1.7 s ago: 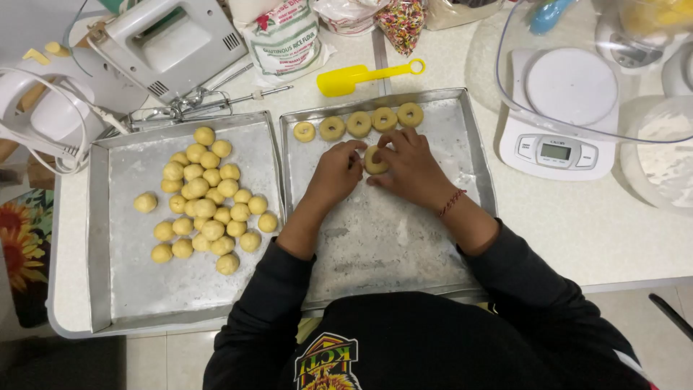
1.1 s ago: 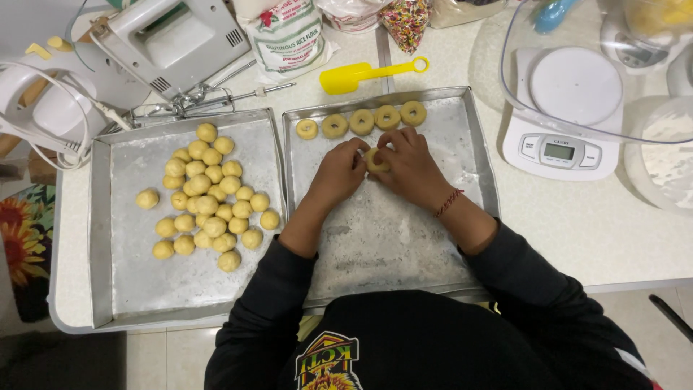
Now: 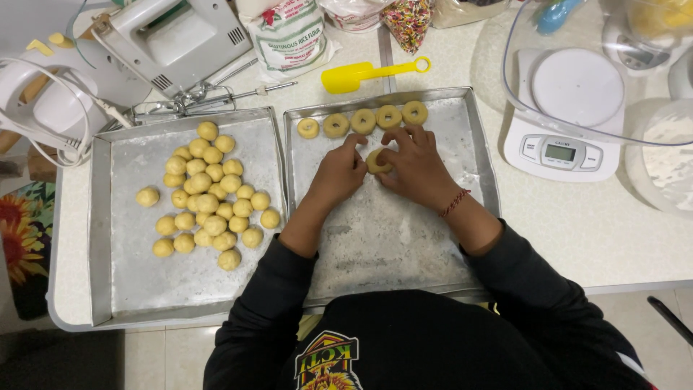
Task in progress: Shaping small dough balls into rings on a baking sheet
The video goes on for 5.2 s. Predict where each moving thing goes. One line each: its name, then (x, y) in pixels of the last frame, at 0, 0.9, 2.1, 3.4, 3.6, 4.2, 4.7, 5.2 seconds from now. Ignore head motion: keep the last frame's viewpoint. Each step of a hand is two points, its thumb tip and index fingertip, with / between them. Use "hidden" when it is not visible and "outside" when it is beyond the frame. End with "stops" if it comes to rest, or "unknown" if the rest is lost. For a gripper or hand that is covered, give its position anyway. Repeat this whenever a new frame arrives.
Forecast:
left hand: (360, 163)/(366, 146) (364, 166)/(373, 151) (361, 166)/(369, 147) (363, 166)/(376, 156) stops

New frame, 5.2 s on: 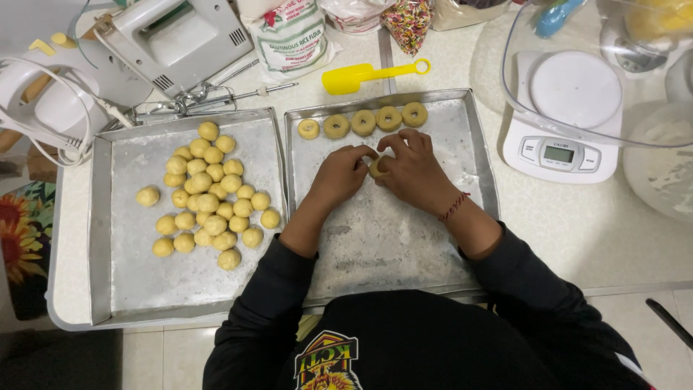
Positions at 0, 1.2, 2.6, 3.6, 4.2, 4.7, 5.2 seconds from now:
yellow dough ring: (379, 167) (381, 170) (445, 112) stops
yellow dough piece: hidden hidden (275, 286) (382, 182) (382, 185) stops
left hand: (362, 166)/(376, 155) (360, 167)/(365, 152) (276, 176)/(272, 162) (383, 194)/(385, 174) (358, 191)/(362, 168) stops
right hand: (381, 182)/(387, 170) (377, 182)/(378, 159) (411, 147)/(423, 152) (411, 156)/(422, 154) (366, 225)/(367, 173) (383, 193)/(379, 151) (372, 231)/(371, 186)

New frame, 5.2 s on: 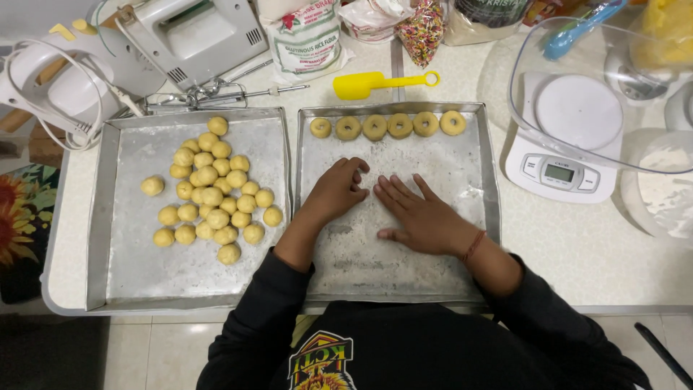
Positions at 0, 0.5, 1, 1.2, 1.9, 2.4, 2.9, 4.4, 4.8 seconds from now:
yellow dough piece: (387, 193) (387, 192) (395, 163) stops
left hand: (364, 193)/(366, 172) (375, 203)/(379, 177) (371, 178)/(372, 164) stops
right hand: (374, 234)/(375, 190) (390, 193)/(388, 181) (411, 167)/(409, 167) (401, 171)/(400, 159) (404, 170)/(402, 143) (395, 177)/(402, 141) (377, 198)/(392, 153) (381, 195)/(393, 153) (381, 193)/(395, 154)

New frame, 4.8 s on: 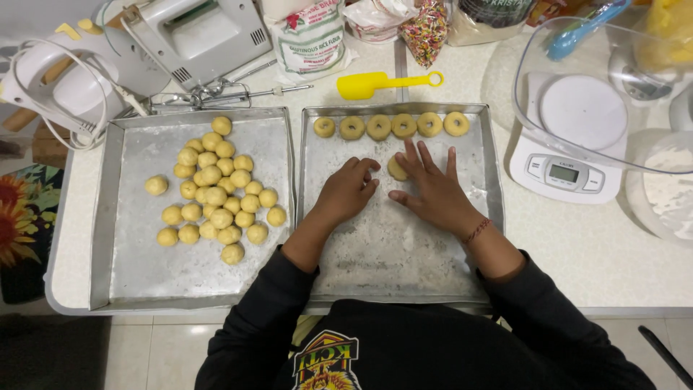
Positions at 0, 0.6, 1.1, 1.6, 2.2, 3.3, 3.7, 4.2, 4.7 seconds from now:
yellow dough piece: (401, 167) (400, 167) (400, 166) (403, 165) hidden (392, 185) stops
left hand: (375, 183)/(376, 168) (375, 184)/(376, 170) (374, 183)/(376, 169) (384, 184)/(382, 159) (368, 185)/(376, 167) (392, 201)/(389, 173) (392, 202)/(388, 171) (392, 202)/(390, 168) (393, 193)/(389, 175)
right hand: (385, 194)/(398, 155) (388, 190)/(403, 150) (405, 171)/(405, 152) (404, 169)/(415, 151) (377, 238)/(378, 190) (399, 196)/(393, 174) (402, 196)/(397, 172) (407, 192)/(404, 174) (399, 190)/(399, 181)

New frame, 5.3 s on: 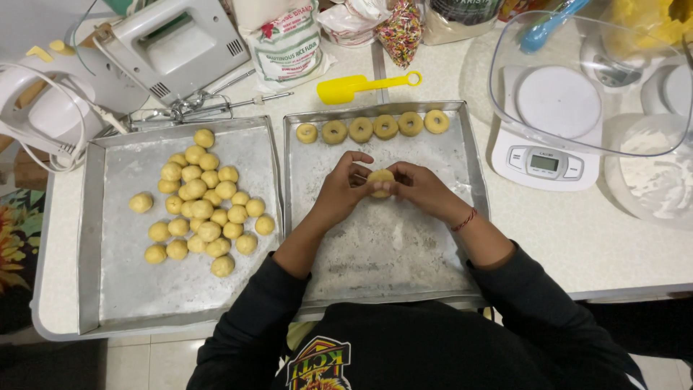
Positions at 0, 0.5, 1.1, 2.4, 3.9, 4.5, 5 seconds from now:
left hand: (382, 186)/(371, 162) (382, 185)/(372, 163) (380, 182)/(368, 158) (384, 185)/(369, 158) (367, 184)/(371, 170) stops

